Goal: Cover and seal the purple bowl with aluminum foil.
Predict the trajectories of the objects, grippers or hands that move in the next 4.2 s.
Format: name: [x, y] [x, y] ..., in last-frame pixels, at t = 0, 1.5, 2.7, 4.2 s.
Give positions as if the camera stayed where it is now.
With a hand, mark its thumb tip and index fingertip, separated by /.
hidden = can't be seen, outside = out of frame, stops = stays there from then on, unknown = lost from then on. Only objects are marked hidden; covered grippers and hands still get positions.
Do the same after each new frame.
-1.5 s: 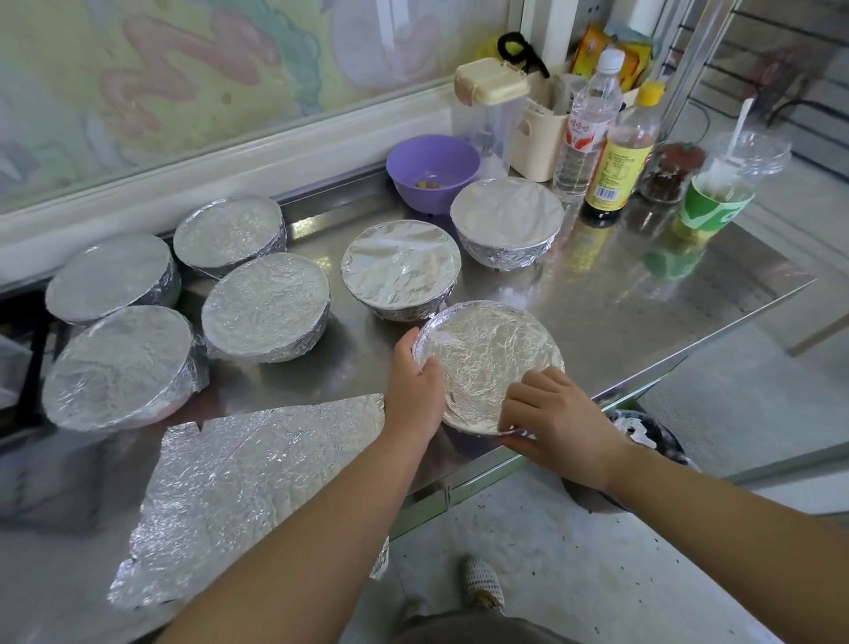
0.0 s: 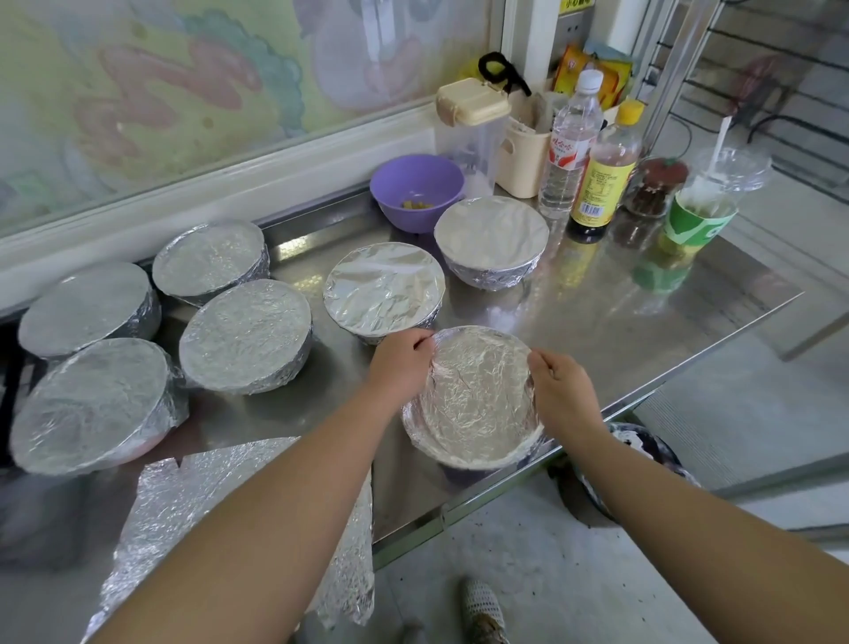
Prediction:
foil-covered purple bowl: [474, 398] [484, 372] [488, 373] [493, 381]
left hand: [425, 341]/[431, 360] [474, 432]/[474, 431] [501, 436]/[488, 440] [452, 307]/[452, 290]
right hand: [537, 362]/[539, 392] [527, 415]/[541, 418] [528, 416]/[551, 425] [548, 387]/[548, 404]

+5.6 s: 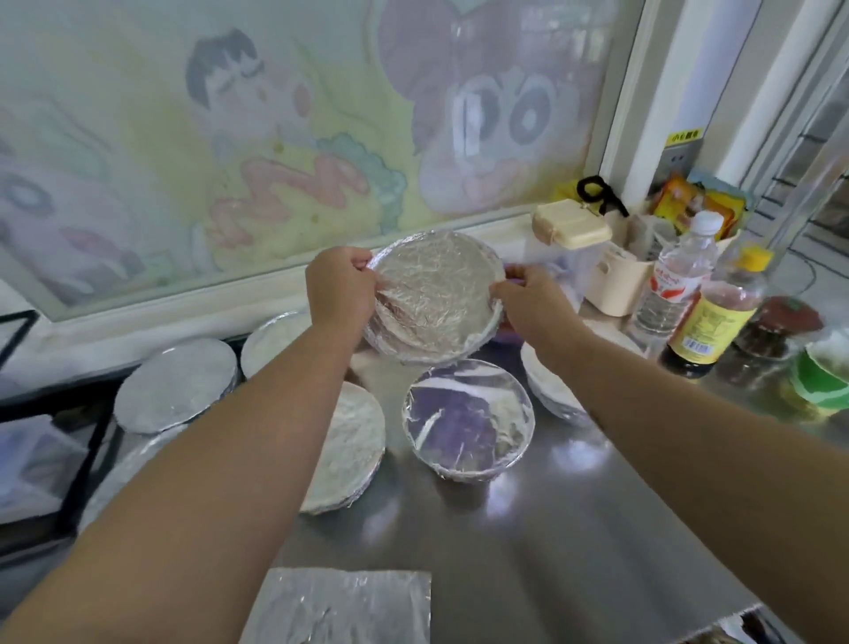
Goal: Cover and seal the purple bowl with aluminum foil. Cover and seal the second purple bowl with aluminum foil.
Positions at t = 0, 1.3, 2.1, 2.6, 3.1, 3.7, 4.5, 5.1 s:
foil-covered purple bowl: [434, 297] [415, 336] [410, 328] stops
purple bowl with food pieces: hidden [500, 296] [482, 257] [424, 400] [418, 563] [440, 563] outside outside
aluminum foil sheet: [338, 611] [338, 611] [338, 611] outside outside outside outside outside
left hand: [373, 282]/[379, 261] [391, 307]/[403, 293] [397, 376]/[415, 369] [357, 587]/[364, 528] outside/[338, 583] outside/[331, 605] [228, 634]/[231, 630] [272, 585]/[256, 587]
right hand: [491, 290]/[487, 285] [485, 318]/[484, 333] [492, 308]/[467, 309] [491, 431]/[468, 453] [504, 571]/[496, 617] [506, 555]/[524, 570] outside [326, 581]/[328, 553]

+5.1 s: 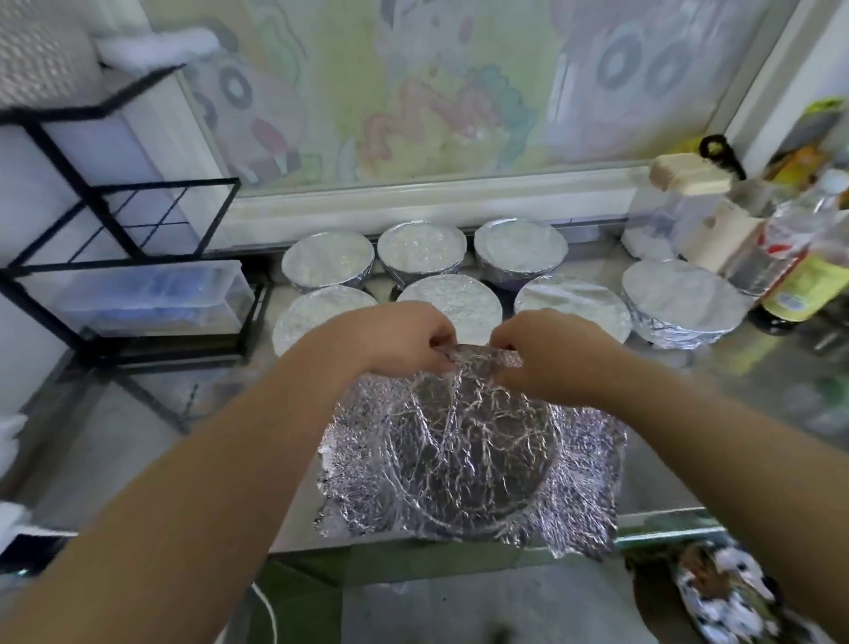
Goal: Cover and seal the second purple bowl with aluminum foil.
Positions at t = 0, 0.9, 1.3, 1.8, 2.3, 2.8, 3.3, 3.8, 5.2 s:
purple bowl with food pieces: [471, 451] [471, 451] [471, 451] [471, 451] [471, 451] [471, 451] [471, 451] [471, 451] [532, 435]
aluminum foil sheet: [471, 451] [551, 449] [538, 450] [522, 445] [515, 444] [518, 443] [520, 445] [524, 449] [517, 445]
left hand: [454, 365]/[441, 365] [557, 462]/[542, 405] [554, 502]/[536, 412] [553, 520]/[530, 410] [553, 522]/[531, 411] [556, 521]/[535, 407] [556, 521]/[532, 409] [556, 520]/[532, 406] [562, 515]/[530, 407]
right hand: [495, 368]/[489, 359] [562, 382]/[566, 381] [544, 376]/[550, 380] [535, 411]/[535, 374] [558, 392]/[541, 390] [510, 384]/[498, 375] [504, 374]/[498, 379] [491, 379]/[467, 388] [587, 418]/[565, 411]

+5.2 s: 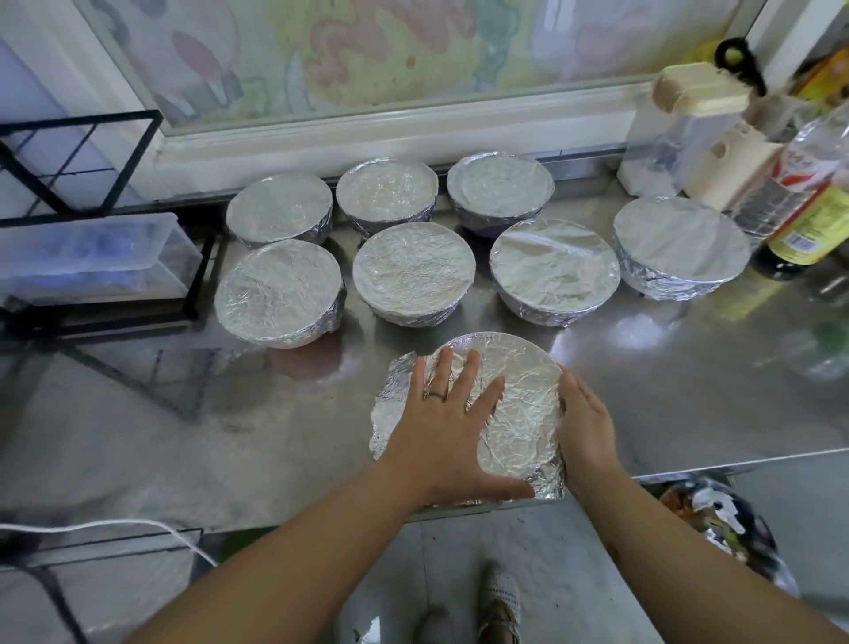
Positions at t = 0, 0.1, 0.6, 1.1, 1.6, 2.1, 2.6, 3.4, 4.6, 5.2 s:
purple bowl with food pieces: [494, 414] [493, 413] [483, 396] [480, 389] [495, 401] [495, 403] [493, 405] [501, 423] stops
aluminum foil sheet: [483, 417] [482, 416] [480, 416] [478, 411] [502, 417] [493, 411] [493, 413] [497, 421] stops
left hand: [530, 490]/[500, 373] [529, 489]/[498, 372] [474, 365]/[455, 313] [427, 356]/[429, 325] [438, 383]/[414, 342] [449, 342]/[458, 325] [430, 354]/[439, 334] [434, 364]/[455, 346] [437, 361]/[458, 341] [465, 351]/[477, 339]
right hand: [563, 382]/[540, 375] [562, 381]/[538, 378] [515, 354]/[512, 328] [538, 357]/[515, 342] [555, 306]/[542, 298] [558, 383]/[556, 357] [550, 368]/[531, 355] [557, 383]/[537, 368] [550, 381]/[534, 369] [506, 346]/[491, 350]

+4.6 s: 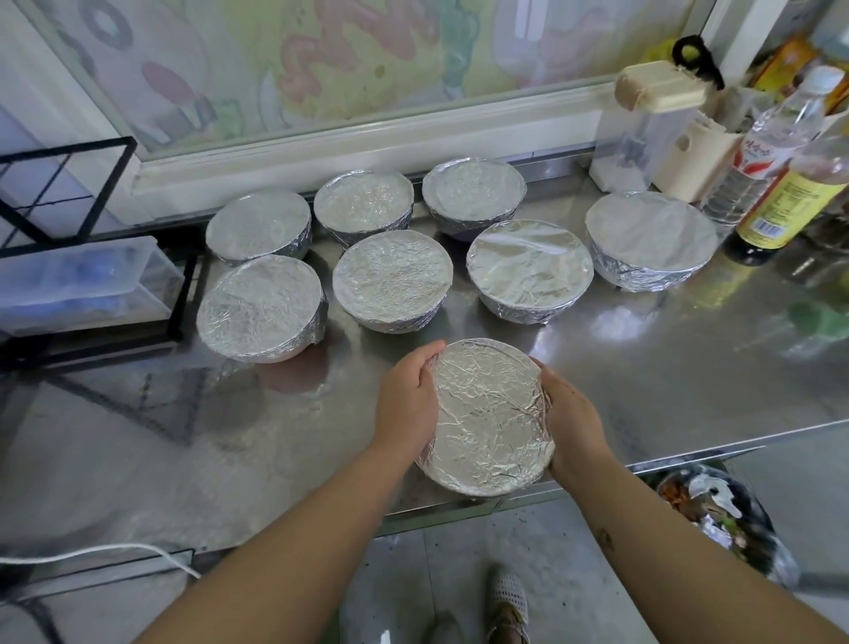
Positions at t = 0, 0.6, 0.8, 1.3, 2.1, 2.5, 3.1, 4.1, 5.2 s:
purple bowl with food pieces: [484, 417] [486, 422] [487, 429] [492, 437] [485, 399] [483, 389] [488, 373] [483, 376] [479, 378]
aluminum foil sheet: [484, 416] [486, 422] [487, 428] [492, 436] [485, 394] [483, 381] [487, 365] [482, 365] [478, 372]
left hand: [421, 366]/[440, 345] [447, 354]/[459, 342] [450, 357]/[462, 354] [458, 357]/[468, 361] [440, 333]/[445, 323] [452, 422]/[442, 421] [452, 433]/[434, 418] [472, 467]/[463, 439] [443, 438]/[441, 440]
right hand: [533, 378]/[517, 367] [487, 346]/[473, 351] [483, 351]/[475, 358] [472, 358]/[466, 358] [538, 345]/[530, 371] [522, 433]/[517, 407] [484, 436]/[490, 434] [467, 434]/[476, 430] [429, 431]/[433, 307]

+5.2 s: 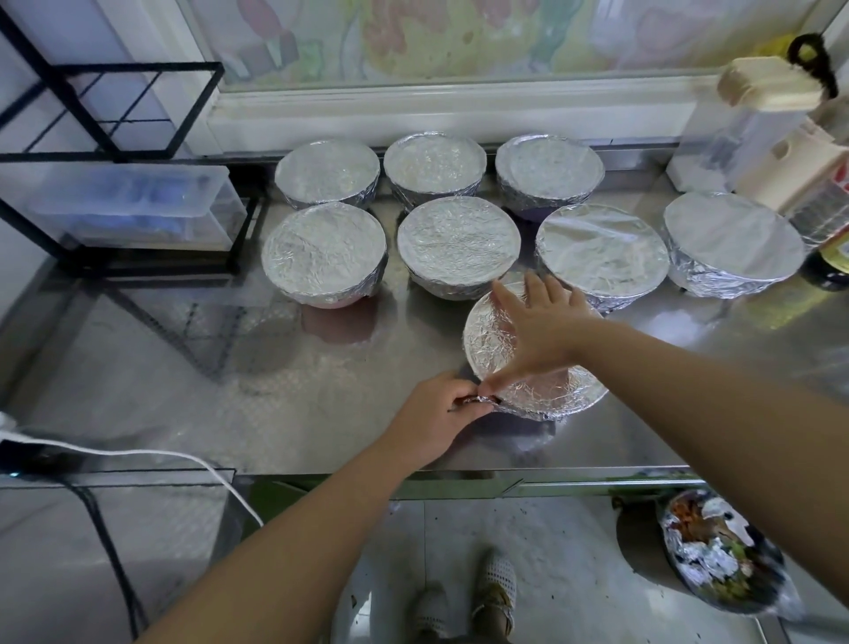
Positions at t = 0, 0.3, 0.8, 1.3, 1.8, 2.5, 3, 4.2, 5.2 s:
left hand: [490, 406]/[486, 409] [489, 396]/[484, 400] [473, 389]/[477, 380] [479, 325]/[489, 350] [440, 363]/[456, 364] [460, 294]/[488, 363] [433, 305]/[448, 336] [461, 288]/[484, 342] [459, 372]/[472, 375]
right hand: [479, 396]/[495, 277] [483, 400]/[495, 280] [482, 401]/[495, 281] [480, 401]/[495, 281] [468, 384]/[509, 279] [467, 395]/[500, 284] [461, 375]/[516, 277] [454, 391]/[495, 285] [458, 383]/[501, 284]

